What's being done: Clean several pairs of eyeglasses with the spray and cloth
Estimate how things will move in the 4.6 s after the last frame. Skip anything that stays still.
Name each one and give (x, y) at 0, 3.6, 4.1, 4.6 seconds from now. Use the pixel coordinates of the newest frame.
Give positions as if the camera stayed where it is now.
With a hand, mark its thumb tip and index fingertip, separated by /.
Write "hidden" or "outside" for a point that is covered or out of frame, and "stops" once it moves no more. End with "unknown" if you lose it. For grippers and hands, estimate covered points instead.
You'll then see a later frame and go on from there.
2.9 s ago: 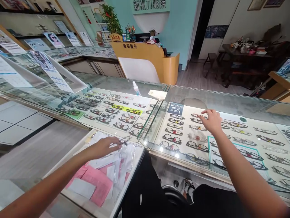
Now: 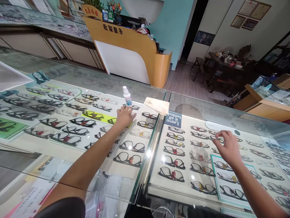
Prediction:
right hand: (215, 138)/(216, 138) (208, 145)/(207, 136) (209, 146)/(210, 140) (162, 152)/(181, 146)

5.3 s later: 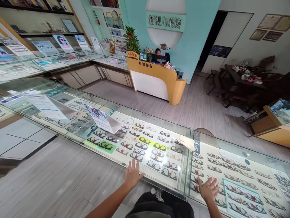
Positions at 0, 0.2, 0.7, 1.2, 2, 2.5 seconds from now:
folded advertising sign with portraits: (102, 119) (102, 119) (102, 119) (100, 122) (130, 117) (248, 170)
left hand: (142, 172)/(138, 160) (141, 172)/(138, 160) (108, 140)/(107, 140) (91, 117)/(88, 116) (111, 115)/(116, 118) (158, 134)/(160, 135)

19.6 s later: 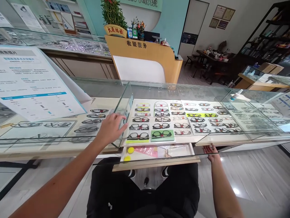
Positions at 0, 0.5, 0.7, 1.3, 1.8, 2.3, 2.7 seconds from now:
white drawer with pink cloths and plastic bags: (220, 143) (225, 149) (225, 150) (225, 155) stops
right hand: (211, 143)/(209, 145) (220, 155)/(215, 157) unknown

